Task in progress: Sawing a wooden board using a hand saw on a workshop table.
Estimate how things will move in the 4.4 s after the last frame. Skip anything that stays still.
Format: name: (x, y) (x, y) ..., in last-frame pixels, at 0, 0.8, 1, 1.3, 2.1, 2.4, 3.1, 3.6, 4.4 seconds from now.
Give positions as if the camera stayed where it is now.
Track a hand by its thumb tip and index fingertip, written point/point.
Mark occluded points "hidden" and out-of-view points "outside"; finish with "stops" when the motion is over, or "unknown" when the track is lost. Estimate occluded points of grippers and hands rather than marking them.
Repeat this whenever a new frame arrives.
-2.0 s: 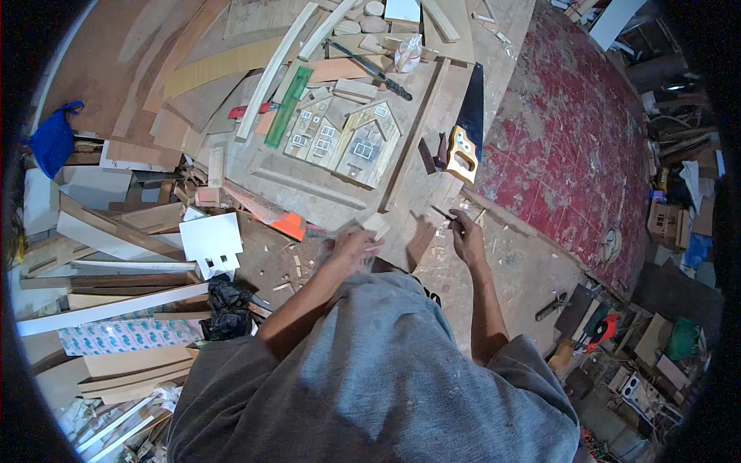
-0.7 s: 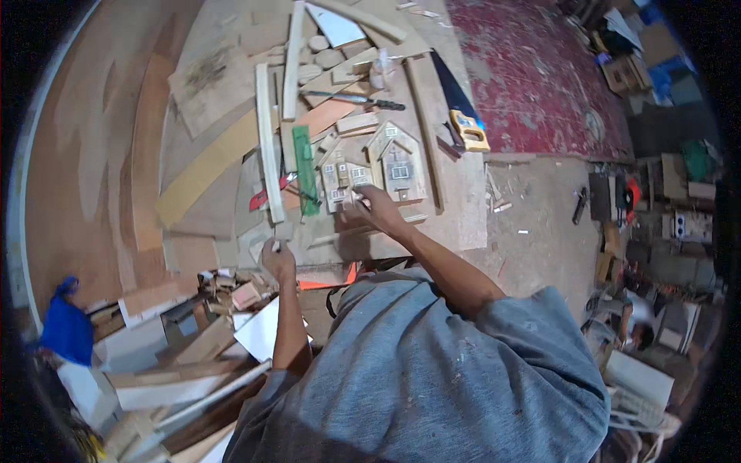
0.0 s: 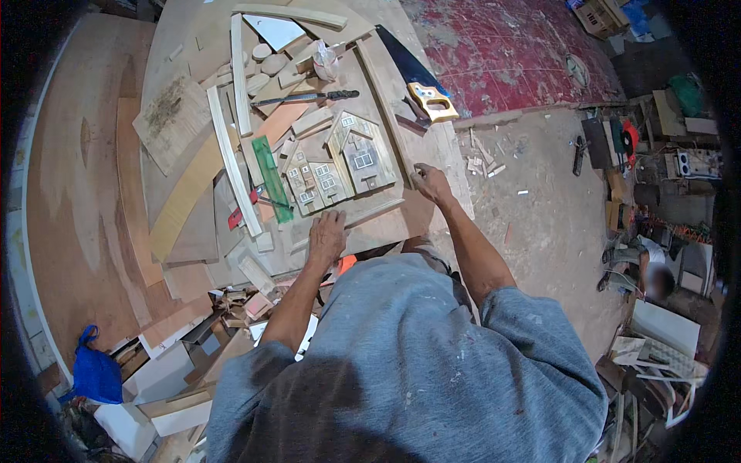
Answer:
left hand: (349, 232)/(344, 214) (349, 218)/(352, 209) (347, 218)/(351, 206) (345, 217)/(350, 206) (348, 219)/(349, 207) (309, 225)/(296, 213) (303, 239)/(291, 229) (302, 257)/(295, 247) (299, 246)/(287, 238)
right hand: (414, 174)/(417, 167) (409, 184)/(413, 178) (409, 183)/(415, 182) (407, 183)/(414, 181) (406, 185)/(413, 182) (409, 180)/(413, 175) (413, 178)/(418, 166) (441, 202)/(449, 191) (422, 204)/(424, 180)

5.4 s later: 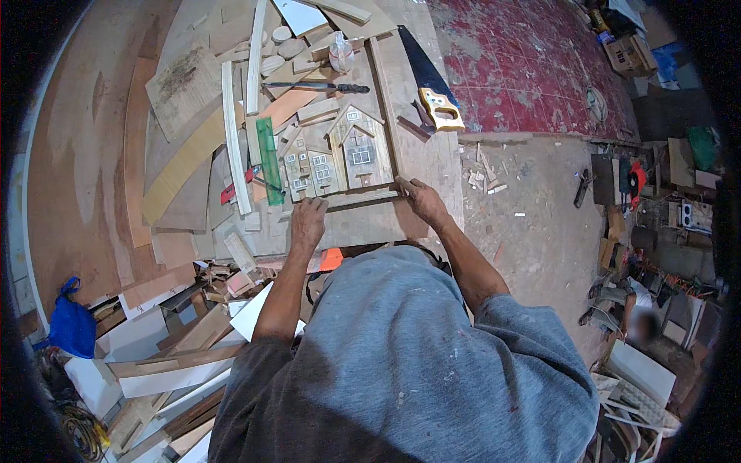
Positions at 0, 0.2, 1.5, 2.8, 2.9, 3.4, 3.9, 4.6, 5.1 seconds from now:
left hand: (320, 213)/(325, 203) (320, 213)/(325, 203) (325, 212)/(329, 201) (325, 214)/(328, 202) (324, 215)/(327, 203) (321, 240)/(318, 226) (302, 246)/(294, 236) (306, 251)/(301, 245) (306, 258)/(302, 252)
right hand: (411, 196)/(399, 178) (411, 196)/(399, 177) (410, 200)/(412, 177) (414, 198)/(412, 177) (414, 198)/(412, 178) (415, 194)/(411, 176) (412, 182)/(410, 172) (407, 176)/(412, 172) (402, 174)/(412, 171)

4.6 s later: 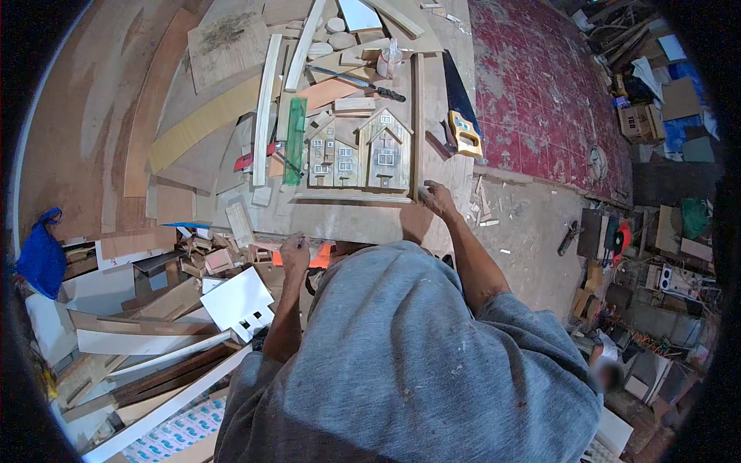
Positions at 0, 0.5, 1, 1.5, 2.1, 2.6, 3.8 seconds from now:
long wooden strip: (418, 123) (419, 123) (417, 123) (422, 127) (423, 137) (414, 143) (418, 152)
dark pen: (288, 164) (288, 164) (288, 164) (288, 164) (288, 164) (288, 164) (274, 156)
left hand: (305, 240)/(301, 233) (302, 247)/(299, 239) (302, 250)/(298, 242) (309, 242)/(308, 236) (361, 225)/(359, 223) (371, 231)/(367, 228) (285, 161)/(283, 160)
right hand: (419, 188)/(423, 186) (414, 186)/(423, 185) (415, 186)/(423, 187) (426, 190)/(431, 195) (437, 215)/(443, 216) (436, 221)/(441, 221) (463, 214)/(467, 214)

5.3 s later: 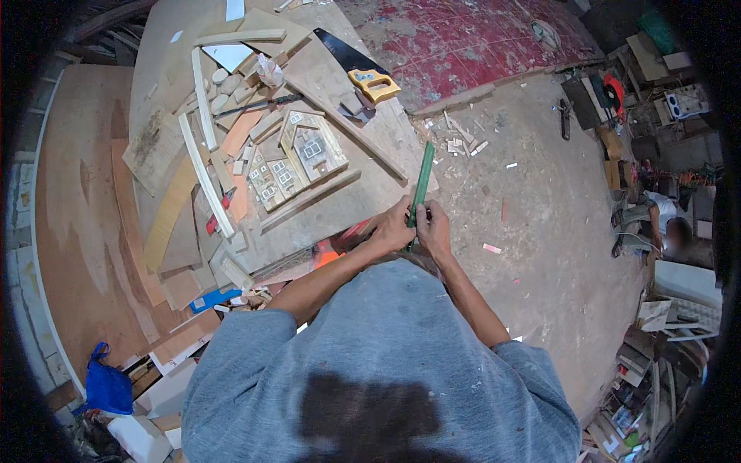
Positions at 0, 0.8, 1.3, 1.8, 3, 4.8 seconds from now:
green ruler: (421, 188) (394, 179) (398, 185) stops
dark pen: (426, 215) (419, 207) (420, 214) (419, 216) (417, 183) (415, 198)
left hand: (421, 225)/(411, 210) (400, 208)/(400, 198) (399, 172)/(394, 177) stops
right hand: (419, 207)/(420, 211) (406, 206)/(408, 207) (410, 209)/(410, 209) (408, 208)/(410, 208) (422, 191)/(421, 187) (425, 202)/(420, 196)

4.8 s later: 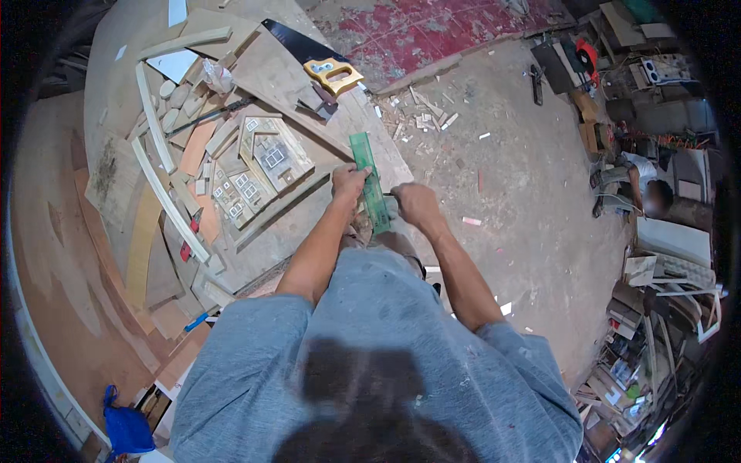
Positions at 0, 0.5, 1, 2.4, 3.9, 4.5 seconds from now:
green ruler: (369, 183) (352, 186) (245, 202) (214, 195) stops
dark pen: (393, 194) (415, 210) (396, 200) (274, 159) stops
left hand: (370, 168)/(367, 170) (354, 179)/(354, 178) (238, 198)/(239, 186) (283, 231)/(275, 220) (348, 295)/(340, 293) (366, 298)/(357, 296)
right hand: (403, 196)/(397, 189) (418, 216)/(413, 205) (394, 212)/(394, 198) (391, 174)/(388, 166) (362, 163)/(362, 151) (363, 157)/(354, 157)

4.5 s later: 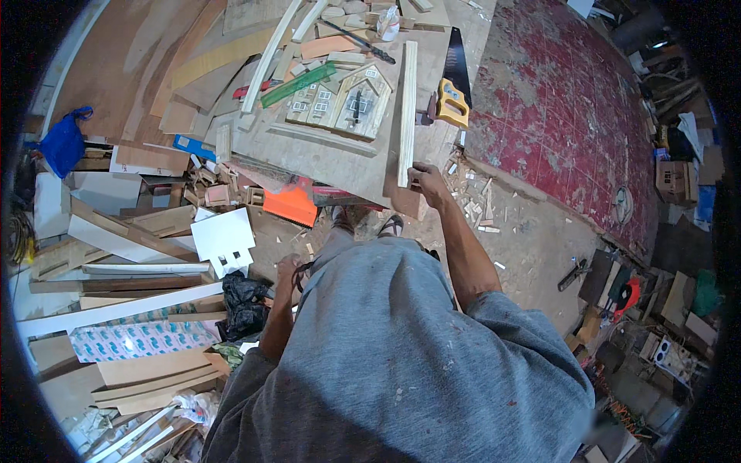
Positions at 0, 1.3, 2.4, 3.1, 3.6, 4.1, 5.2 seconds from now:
long wooden strip: (409, 112) (399, 117) (401, 103) (401, 128) (416, 137) (411, 137) (421, 135)
hand saw with yellow handle: (455, 83) (455, 83) (509, 154) (470, 256) (420, 240) (407, 242) (392, 243)
dark red folded sandpaper: (425, 111) (425, 111) (419, 105) (435, 59) stops
left hand: (302, 263)/(298, 256) (336, 210)/(337, 202) (435, 125)/(433, 105) (401, 183)/(406, 185) (409, 199)/(422, 195) (416, 208)/(421, 196) (410, 210)/(424, 198)
right hand: (408, 170)/(402, 165) (395, 190)/(408, 189) (481, 215)/(495, 188) (433, 283)/(453, 286) (388, 271)/(405, 271) (374, 266)/(394, 264) (358, 268)/(375, 266)

